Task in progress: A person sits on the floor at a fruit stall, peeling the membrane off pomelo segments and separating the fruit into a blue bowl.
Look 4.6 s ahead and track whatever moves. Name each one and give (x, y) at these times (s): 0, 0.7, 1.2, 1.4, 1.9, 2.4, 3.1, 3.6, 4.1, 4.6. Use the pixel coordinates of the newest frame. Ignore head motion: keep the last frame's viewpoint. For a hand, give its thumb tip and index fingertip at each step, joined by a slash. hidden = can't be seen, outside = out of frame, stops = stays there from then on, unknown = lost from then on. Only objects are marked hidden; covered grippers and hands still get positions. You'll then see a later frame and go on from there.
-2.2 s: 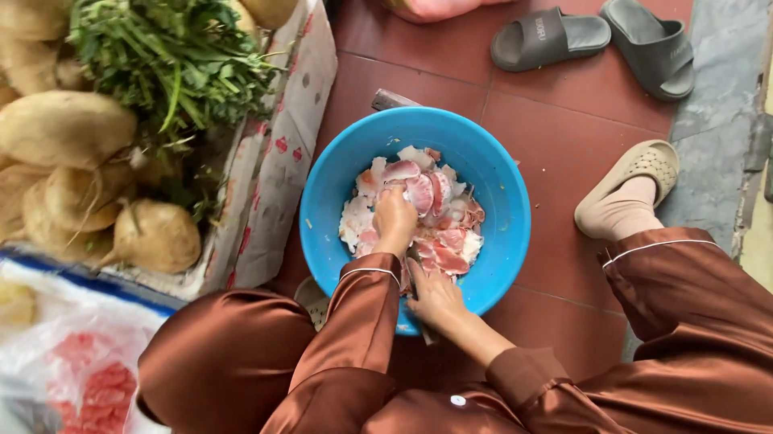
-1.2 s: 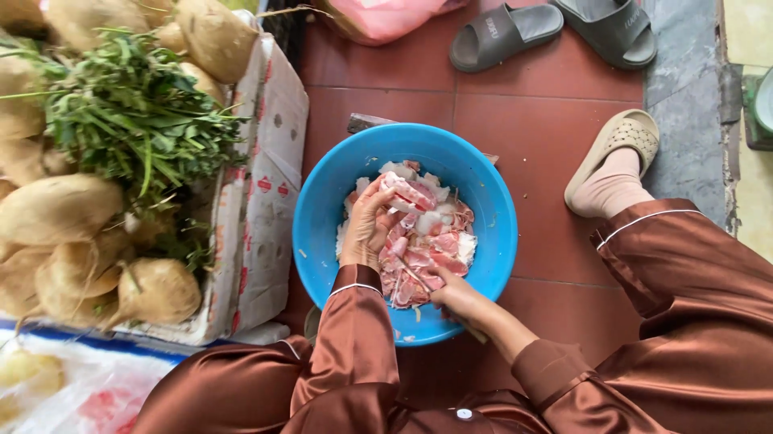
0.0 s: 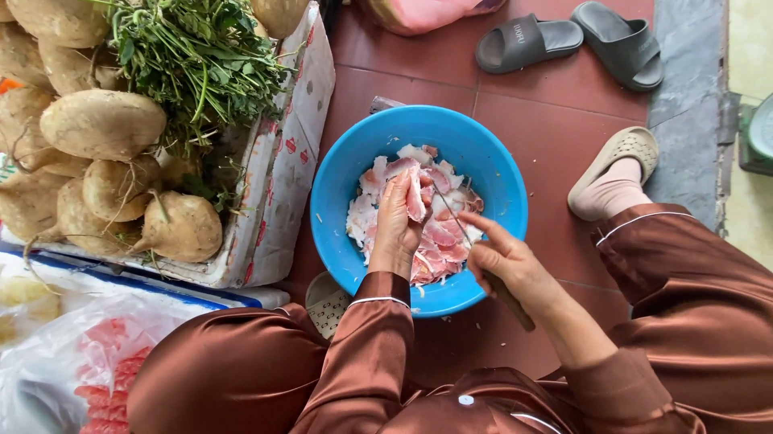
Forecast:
knife with dark blade and wooden handle: (481, 256) (483, 261) (483, 292) (462, 261) (465, 254) (479, 239) (494, 210) (500, 248) (503, 230) (556, 197)
pink pomelo segment: (417, 193) (415, 193) (425, 191) (424, 187) (440, 188) (462, 193) (481, 207) (459, 203) (479, 207) (486, 223)
left hand: (402, 175)/(404, 174) (402, 171)/(405, 172) (410, 167)/(412, 167) (409, 165)/(411, 163) (425, 168)/(427, 167) (452, 171)/(451, 172) (472, 183)/(470, 191) (454, 179)/(461, 172) (473, 185)/(479, 187) (490, 196)/(503, 187)
right hand: (479, 243)/(464, 213) (478, 256)/(485, 224) (473, 266)/(472, 221) (465, 275)/(468, 226) (460, 268)/(469, 218) (471, 257)/(485, 203) (478, 239)/(499, 178) (495, 272)/(507, 211) (484, 254)/(497, 196) (572, 193)/(543, 166)

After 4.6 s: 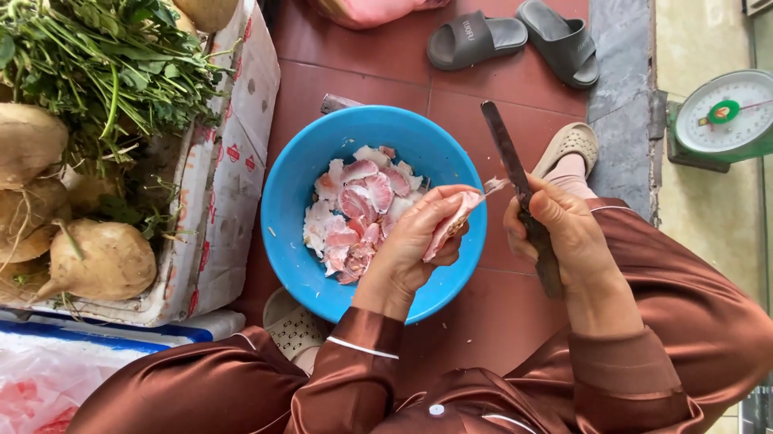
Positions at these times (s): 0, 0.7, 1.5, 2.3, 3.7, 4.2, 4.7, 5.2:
knife with dark blade and wooden handle: (523, 199) (476, 219) (496, 207) (422, 285) stops
pink pomelo segment: (452, 223) (451, 216) (450, 221) (427, 210) (450, 194) (419, 198) (415, 193) (411, 206)
left hand: (454, 195)/(466, 184) (462, 191)/(467, 185) (452, 193)/(463, 180) (419, 182)/(427, 183) (462, 200)/(452, 172) (410, 184)/(418, 171) (416, 190)/(403, 159) (389, 189)/(398, 176)
right hand: (536, 190)/(505, 162) (454, 239)/(463, 175) (508, 198)/(487, 176) (433, 251)/(440, 251) (466, 197)/(464, 198) (457, 212)/(452, 219) (431, 220)/(429, 217) (438, 227)/(433, 221)

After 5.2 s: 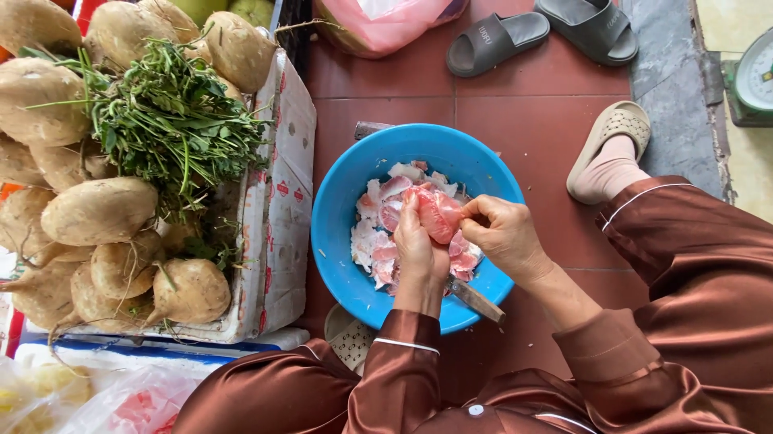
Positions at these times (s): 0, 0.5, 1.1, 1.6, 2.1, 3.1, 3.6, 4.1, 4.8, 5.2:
pink pomelo segment: (436, 212) (419, 219) (448, 215) (446, 197) (448, 203) (413, 198) (446, 199) (452, 200) (458, 212) (443, 201)
left hand: (412, 199)/(421, 186) (417, 198)/(406, 191) (443, 199)/(448, 185) (450, 179)/(447, 158) (442, 180)/(445, 166) (402, 186)/(392, 191) (435, 189)/(436, 195) (459, 195)/(452, 177) (446, 198)/(461, 181) (420, 187)/(438, 174)
right hand: (464, 228)/(458, 223) (445, 243)/(446, 243) (480, 219)/(480, 223) (471, 214)/(470, 163) (463, 221)/(468, 216) (447, 230)/(455, 197) (456, 200)/(458, 191) (470, 203)/(463, 196) (467, 201)/(461, 201) (476, 197)/(471, 194)

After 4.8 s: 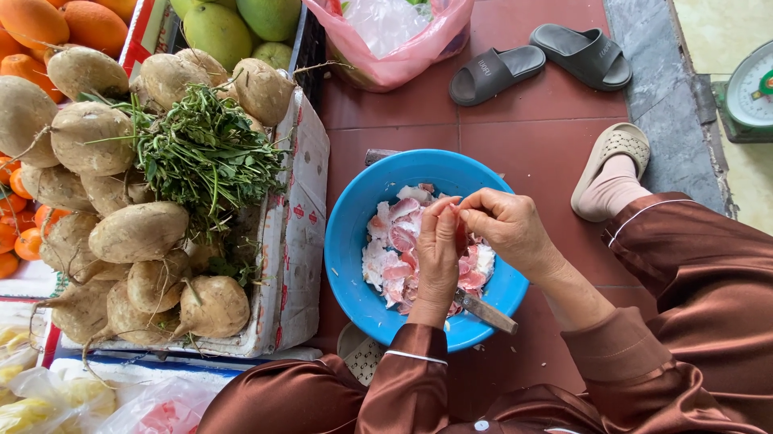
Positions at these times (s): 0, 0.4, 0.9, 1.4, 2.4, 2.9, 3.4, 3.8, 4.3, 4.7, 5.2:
pink pomelo segment: (457, 227) (441, 216) (436, 217) (427, 216) (451, 232) (453, 229) (453, 226) (444, 228) (409, 222) (424, 229) (412, 227)
left hand: (444, 213)/(458, 197) (419, 204)/(436, 191) (420, 201)/(423, 187) (413, 200)/(416, 201) (430, 205)/(441, 213) (429, 204)/(444, 196) (435, 198)/(456, 203) (428, 199)/(447, 199) (382, 203)/(404, 192) (402, 207)/(421, 195) (386, 204)/(405, 195)
right hand: (464, 216)/(459, 217) (473, 212)/(469, 209) (456, 238)/(453, 233) (438, 245)/(442, 243) (460, 212)/(467, 215) (468, 202)/(477, 210) (464, 176)/(473, 184) (471, 186)/(478, 196) (473, 232)/(486, 201) (435, 224)/(433, 216) (487, 176)/(485, 187)

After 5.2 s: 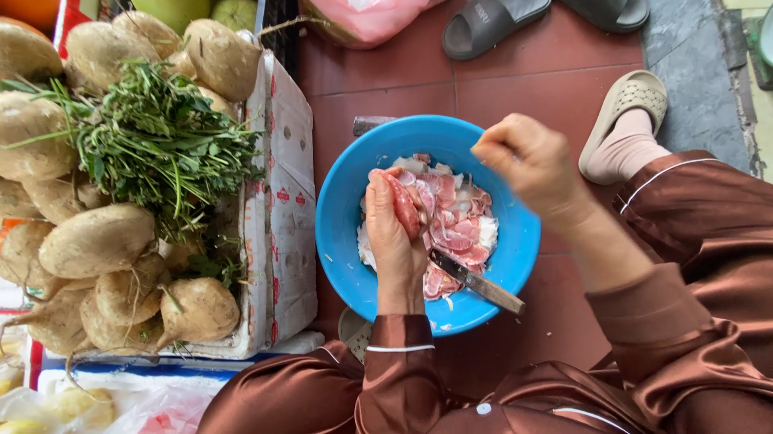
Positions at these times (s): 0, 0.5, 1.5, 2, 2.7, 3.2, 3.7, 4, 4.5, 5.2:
pink pomelo segment: (401, 205) (377, 193) (416, 220) (435, 225) (429, 224) (433, 226) (437, 231) (433, 229) stops
left hand: (371, 182)/(392, 170) (354, 193)/(364, 173) (402, 208)/(393, 188) (421, 195)/(427, 180) (417, 205)/(409, 193) (422, 208)/(415, 193) (424, 209)/(422, 196) (420, 207)/(417, 192) (416, 204)/(403, 192) (415, 204)/(412, 192)
right hand: (483, 144)/(481, 157) (466, 212)/(467, 207) (434, 228)/(434, 214) (450, 216)/(450, 208) (468, 204)/(467, 205) (450, 226)/(449, 223) (451, 224)/(451, 217) (457, 223)/(455, 217) (434, 228)/(439, 224) (445, 227)/(442, 220)

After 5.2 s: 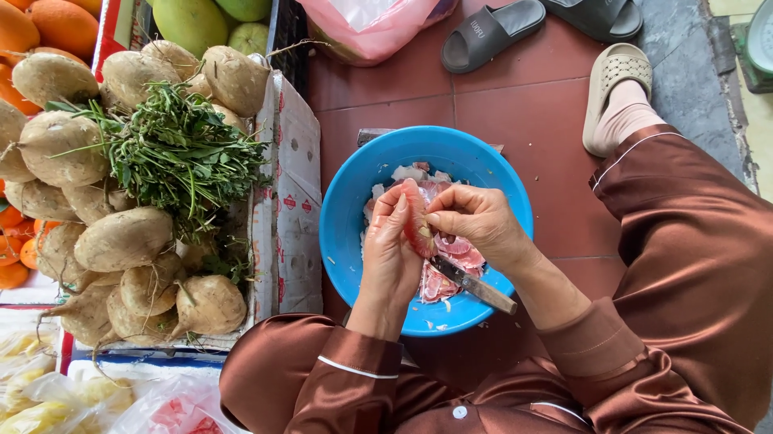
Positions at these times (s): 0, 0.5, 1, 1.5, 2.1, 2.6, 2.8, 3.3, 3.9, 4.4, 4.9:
pink pomelo segment: (415, 218) (418, 221) (416, 222) (417, 223) (413, 219) (401, 216) (401, 220) (409, 214) (406, 213) (404, 214) (390, 212)
left hand: (403, 198)/(402, 188) (405, 202)/(402, 192) (400, 201)/(399, 191) (409, 203)/(404, 193) (405, 199)/(400, 190) (383, 196)/(382, 190) (383, 195)/(388, 184) (392, 195)/(391, 186) (389, 193)/(386, 183) (388, 191)/(384, 181) (369, 193)/(368, 188)
right hand: (431, 220)/(429, 213) (435, 223)/(432, 218) (431, 231)/(429, 220) (433, 225)/(429, 219) (428, 232)/(426, 222) (446, 217)/(449, 210) (454, 241)/(462, 236) (431, 224)/(428, 219) (431, 224)/(425, 216) (420, 239)/(421, 232) (410, 243)/(408, 239)

